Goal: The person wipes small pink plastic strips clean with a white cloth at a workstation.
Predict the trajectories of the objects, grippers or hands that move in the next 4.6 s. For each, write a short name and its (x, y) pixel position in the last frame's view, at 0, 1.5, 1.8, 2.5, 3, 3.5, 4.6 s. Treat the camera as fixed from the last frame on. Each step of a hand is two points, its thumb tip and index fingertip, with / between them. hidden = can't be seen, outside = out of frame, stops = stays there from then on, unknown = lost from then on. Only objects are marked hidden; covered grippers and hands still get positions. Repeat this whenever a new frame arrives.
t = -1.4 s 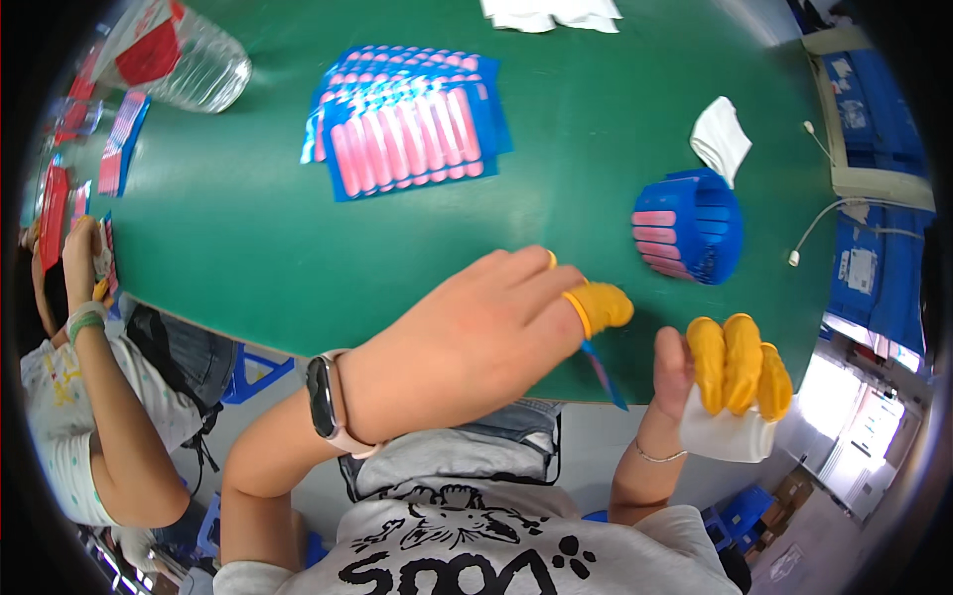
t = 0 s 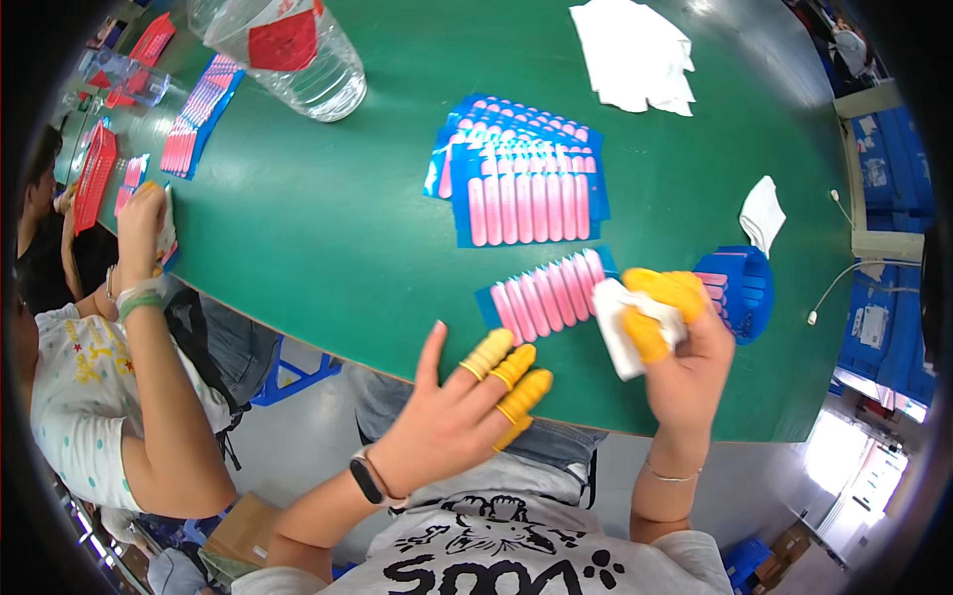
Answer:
blue film sheet with pink strips: (548, 295) (554, 318) (552, 316) (539, 315) (553, 315) (549, 314) (559, 372)
white wiping cloth: (625, 327) (593, 282) (588, 287) (552, 317) (599, 290) (606, 303) (637, 389)
left hand: (516, 415)/(526, 371) (529, 439)/(540, 395) (530, 440)/(539, 393) (526, 439)/(541, 394) (529, 436)/(541, 392) (530, 438)/(539, 394) (536, 394)/(521, 355)
right hand: (620, 329)/(635, 296) (594, 304)/(592, 284) (583, 306)/(582, 283) (567, 331)/(557, 310) (603, 297)/(599, 272) (616, 306)/(608, 279) (630, 392)/(649, 371)

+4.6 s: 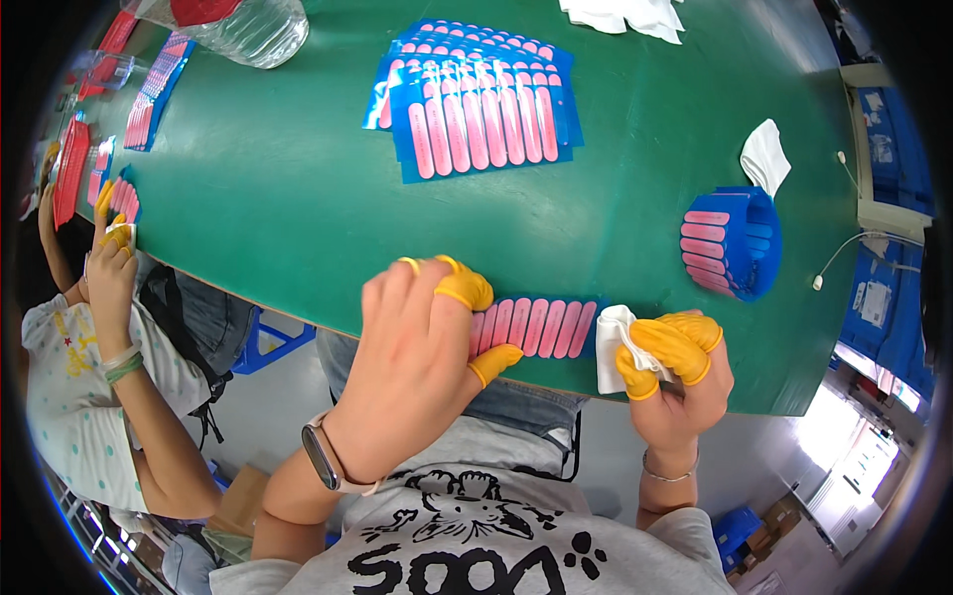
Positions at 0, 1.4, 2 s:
blue film sheet with pink strips: (524, 327) (524, 232) (509, 273)
white wiping cloth: (619, 350) (684, 358) (495, 297)
left hand: (502, 353)/(480, 306) (503, 333)/(488, 259) (507, 400)/(497, 340)
right hand: (612, 352)/(634, 328) (674, 353)/(703, 331) (525, 302)/(511, 278)

